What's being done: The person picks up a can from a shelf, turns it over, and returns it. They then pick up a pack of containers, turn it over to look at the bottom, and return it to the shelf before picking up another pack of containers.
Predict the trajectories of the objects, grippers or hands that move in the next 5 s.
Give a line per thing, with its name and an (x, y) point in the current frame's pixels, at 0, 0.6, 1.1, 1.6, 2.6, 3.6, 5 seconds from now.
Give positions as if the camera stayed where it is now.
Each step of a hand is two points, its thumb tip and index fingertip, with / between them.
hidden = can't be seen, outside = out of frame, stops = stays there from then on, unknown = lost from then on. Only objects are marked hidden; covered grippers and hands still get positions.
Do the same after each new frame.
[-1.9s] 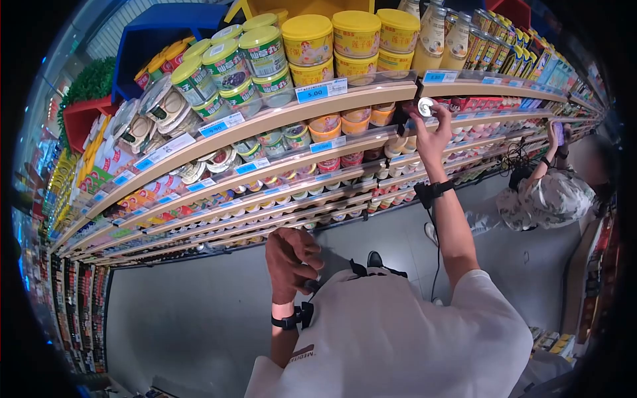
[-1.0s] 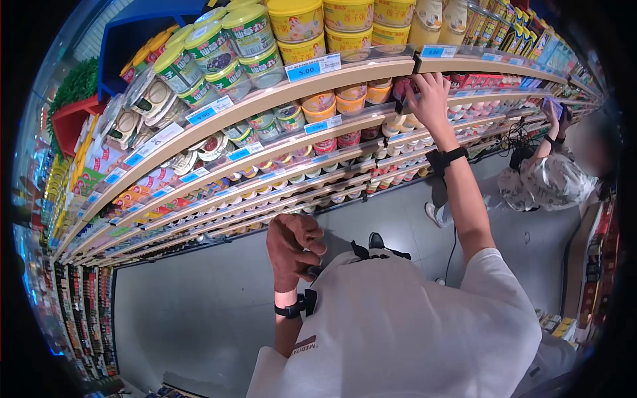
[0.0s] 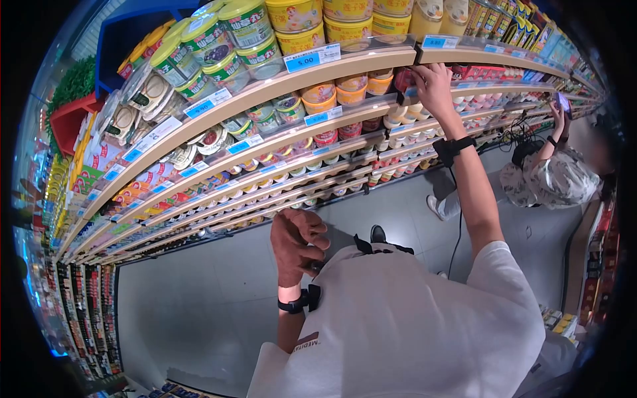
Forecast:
red cartoon-face drink can: hidden hidden hidden hidden (429, 76) (447, 84) (313, 230)
brown wiping cloth: (299, 243) (299, 243) (299, 242) (299, 238) (297, 238) (300, 235) (282, 237)
left hand: (303, 221)/(304, 229) (310, 224)/(308, 229) (314, 228)/(308, 231) (309, 224)/(302, 229) (311, 224)/(301, 229) (322, 244)/(319, 230) (304, 219)/(300, 193)
right hand: (416, 74)/(411, 66) (414, 75)/(412, 65) (408, 76)/(413, 65) (418, 80)/(422, 60) (427, 76)/(429, 67) (461, 95)/(459, 98) (323, 252)/(304, 207)

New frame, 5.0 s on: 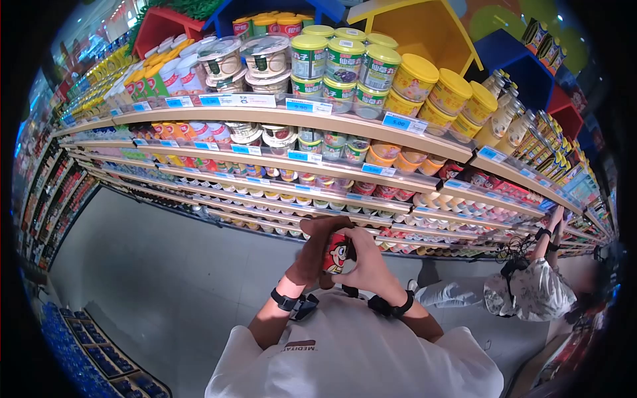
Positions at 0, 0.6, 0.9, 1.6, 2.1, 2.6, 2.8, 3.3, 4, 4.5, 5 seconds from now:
red cartoon-face drink can: (339, 254) (340, 248) (354, 233) (346, 254) (337, 252) (339, 248) (343, 247) (355, 231) (335, 247) (335, 244) (345, 236)
brown wiping cloth: (315, 247) (311, 249) (325, 252) (321, 253) (311, 248) (313, 249) (317, 251) (324, 260) (308, 252) (311, 247) (317, 251)
left hand: (344, 240)/(346, 219) (340, 244)/(342, 225) (356, 249)/(355, 233) (336, 253)/(340, 228) (342, 274)/(338, 216) (341, 247)/(342, 219) (339, 250)/(340, 227) (339, 263)/(336, 230) (340, 281)/(340, 217) (350, 274)/(345, 217) (352, 258)/(348, 221)
right hand: (333, 276)/(339, 232) (335, 269)/(343, 226) (347, 254)/(359, 214) (332, 264)/(340, 224) (329, 273)/(336, 230) (333, 269)/(343, 222) (334, 264)/(344, 223) (346, 245)/(363, 212) (333, 268)/(340, 225) (331, 266)/(338, 219) (341, 257)/(353, 215)

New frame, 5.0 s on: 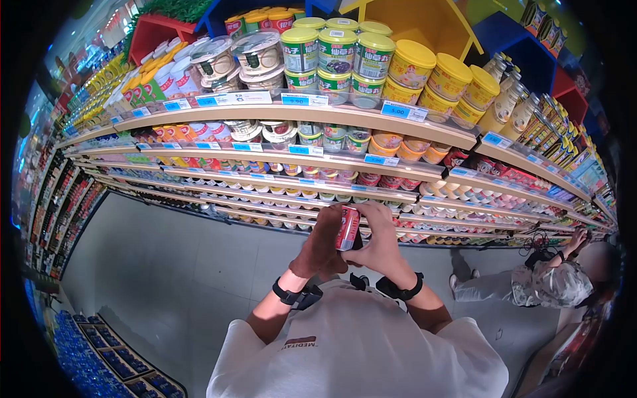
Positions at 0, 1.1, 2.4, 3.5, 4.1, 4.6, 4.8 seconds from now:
red cartoon-face drink can: (348, 229) (347, 245) (344, 231) (333, 244) (340, 234) (350, 215) (352, 219)
brown wiping cloth: (320, 245) (322, 248) (317, 257) (307, 252) (315, 242) (322, 252) (324, 250)
left hand: (356, 251)/(351, 214) (352, 259)/(348, 214) (325, 263)/(325, 223) (345, 252)/(339, 212) (311, 231)/(307, 226) (328, 237)/(331, 211) (322, 234)/(317, 217)
right hand: (345, 251)/(355, 208) (341, 268)/(347, 223) (339, 253)/(347, 210) (329, 266)/(340, 220) (338, 251)/(343, 212) (344, 237)/(360, 201) (351, 237)/(360, 202)

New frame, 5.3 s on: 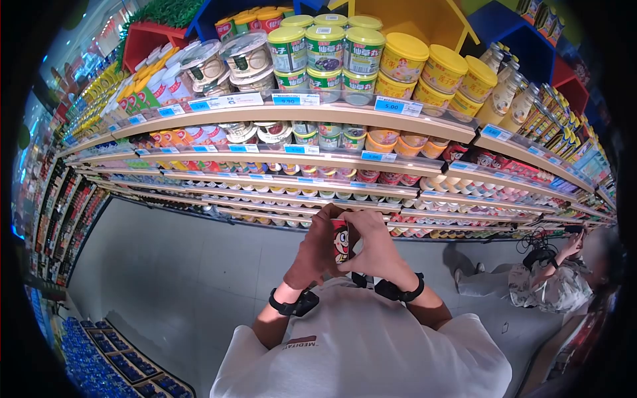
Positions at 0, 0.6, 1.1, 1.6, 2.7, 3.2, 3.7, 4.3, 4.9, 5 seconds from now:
red cartoon-face drink can: (340, 242) (337, 223) (346, 225) (349, 229) (339, 230) (341, 225) (347, 219) (344, 240) (363, 218) (364, 219)
brown wiping cloth: (315, 249) (312, 253) (321, 246) (323, 255) (314, 252) (319, 247) (323, 251) (319, 243) (332, 247) (333, 246)
left hand: (357, 260)/(340, 212) (349, 272)/(345, 207) (323, 264)/(323, 223) (333, 251)/(333, 215) (355, 272)/(348, 212) (339, 260)/(330, 215) (332, 235)/(331, 225) (362, 268)/(347, 202) (358, 222)/(362, 213) (363, 222)/(363, 219)
right hand: (339, 264)/(342, 217) (333, 247)/(349, 200) (343, 244)/(350, 206) (349, 245)/(351, 209) (335, 252)/(347, 202) (347, 247)/(350, 203) (353, 238)/(356, 201) (347, 261)/(349, 216) (354, 243)/(381, 193) (362, 240)/(381, 195)

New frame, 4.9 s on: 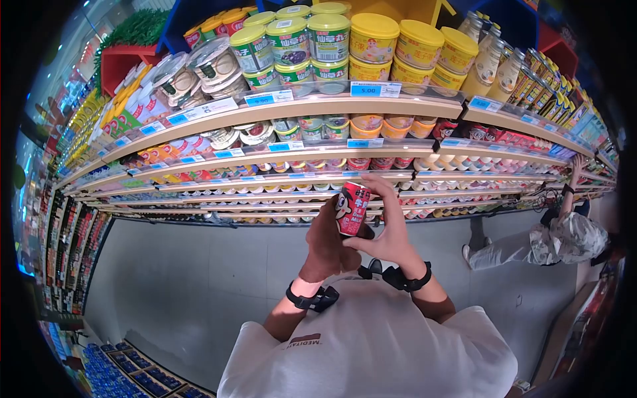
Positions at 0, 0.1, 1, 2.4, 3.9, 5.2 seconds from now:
red cartoon-face drink can: (352, 209) (355, 210) (468, 157) (463, 132) hidden hidden
brown wiping cloth: (325, 242) (327, 241) (346, 246) (377, 248) (196, 256) (193, 262)
left hand: (349, 214)/(353, 204) (355, 213)/(356, 210) (366, 259)/(371, 235) (395, 261)/(394, 245) (208, 253)/(208, 239) (204, 260)/(207, 247)
right hand: (346, 236)/(366, 182) (354, 232)/(368, 184) (465, 163)/(481, 147) (466, 136)/(470, 119) (308, 47)/(319, 6) (293, 59)/(310, 17)

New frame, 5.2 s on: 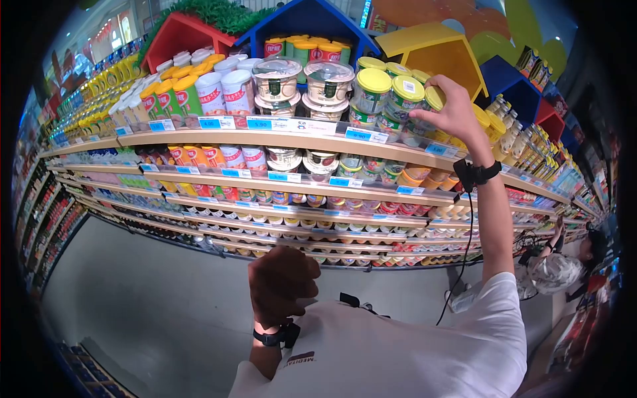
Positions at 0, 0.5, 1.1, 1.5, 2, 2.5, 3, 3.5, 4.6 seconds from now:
three-pack of green cans with yellow lids: (404, 99) (435, 140) (311, 237) (296, 253) (294, 279) (304, 286) (307, 268) (293, 269) (302, 266)
brown wiping cloth: (283, 283) (288, 272) (273, 272) (273, 277) (267, 224) (247, 270) (254, 266) (258, 268) (252, 267)
left hand: (304, 280)/(303, 266) (321, 286)/(316, 269) (300, 251)/(293, 227) (289, 254)/(281, 231) (242, 246)/(262, 221) (285, 260)/(284, 243) (298, 282)/(278, 236) (286, 240)/(266, 225) (267, 233)/(263, 231)
right hand: (412, 114)/(429, 86) (452, 163)/(427, 132) (311, 262)/(341, 229) (321, 297)/(318, 241) (310, 322)/(301, 256) (332, 312)/(304, 257) (341, 262)/(310, 258) (313, 291)/(300, 244) (332, 275)/(304, 253)

